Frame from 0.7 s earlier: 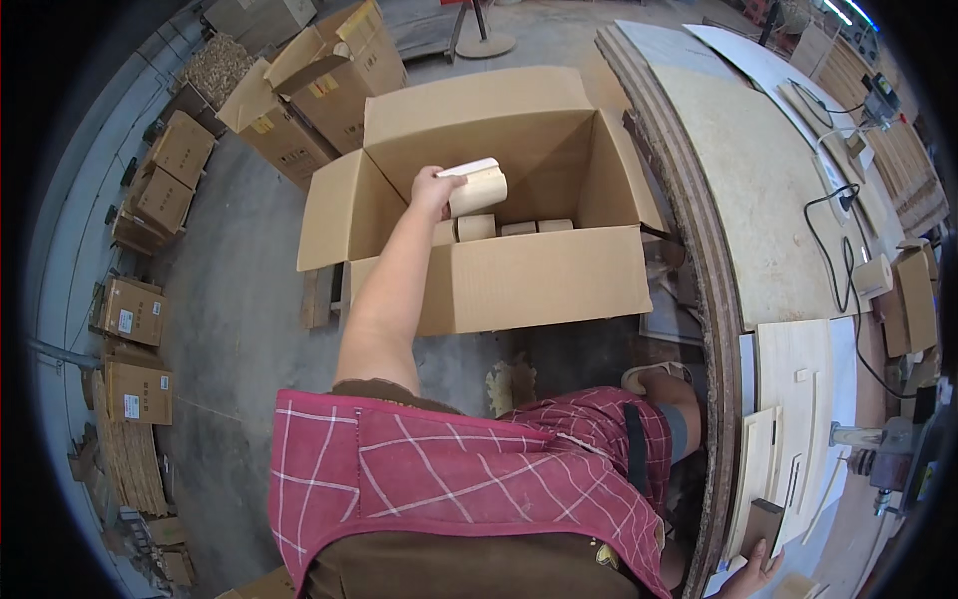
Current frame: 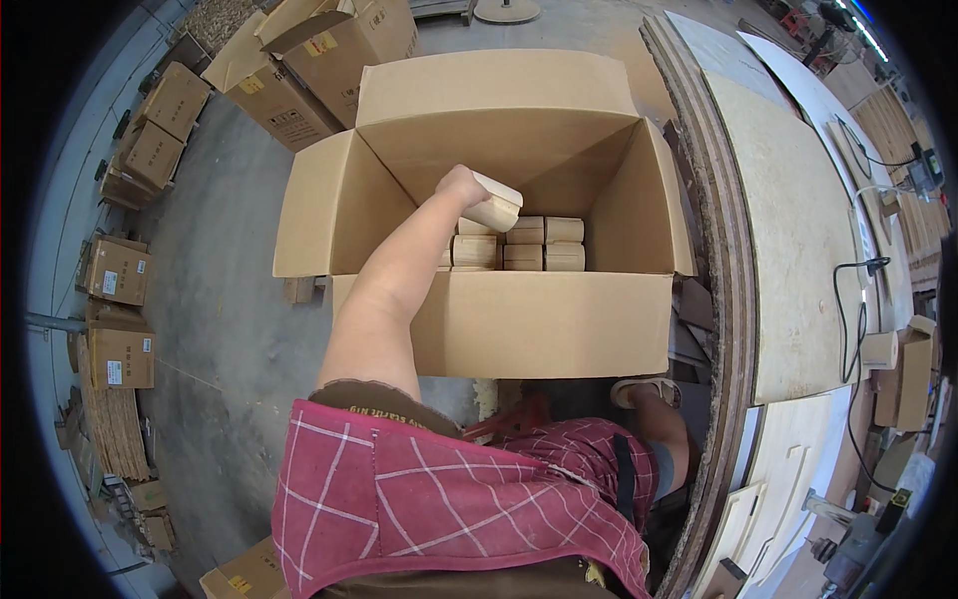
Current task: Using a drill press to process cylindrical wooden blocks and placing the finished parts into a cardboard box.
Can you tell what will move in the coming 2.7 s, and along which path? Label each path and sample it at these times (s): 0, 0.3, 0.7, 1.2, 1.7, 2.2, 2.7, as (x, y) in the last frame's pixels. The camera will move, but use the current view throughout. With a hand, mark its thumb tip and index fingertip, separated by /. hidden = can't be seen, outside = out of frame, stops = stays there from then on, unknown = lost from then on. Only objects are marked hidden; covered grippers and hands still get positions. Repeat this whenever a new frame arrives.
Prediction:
cylindrical wooden block: (494, 202) (504, 202) (515, 233) (515, 284) (528, 292) (548, 261) hidden
left hand: (486, 197)/(466, 176) (493, 198)/(474, 175) (509, 234)/(496, 217) (503, 285)/(497, 265) (505, 309)/(503, 298) (618, 229)/(621, 208) (663, 480)/(676, 471)
right hand: (720, 595)/(734, 597) (721, 598)/outside outside outside outside outside (707, 587)/(731, 588)

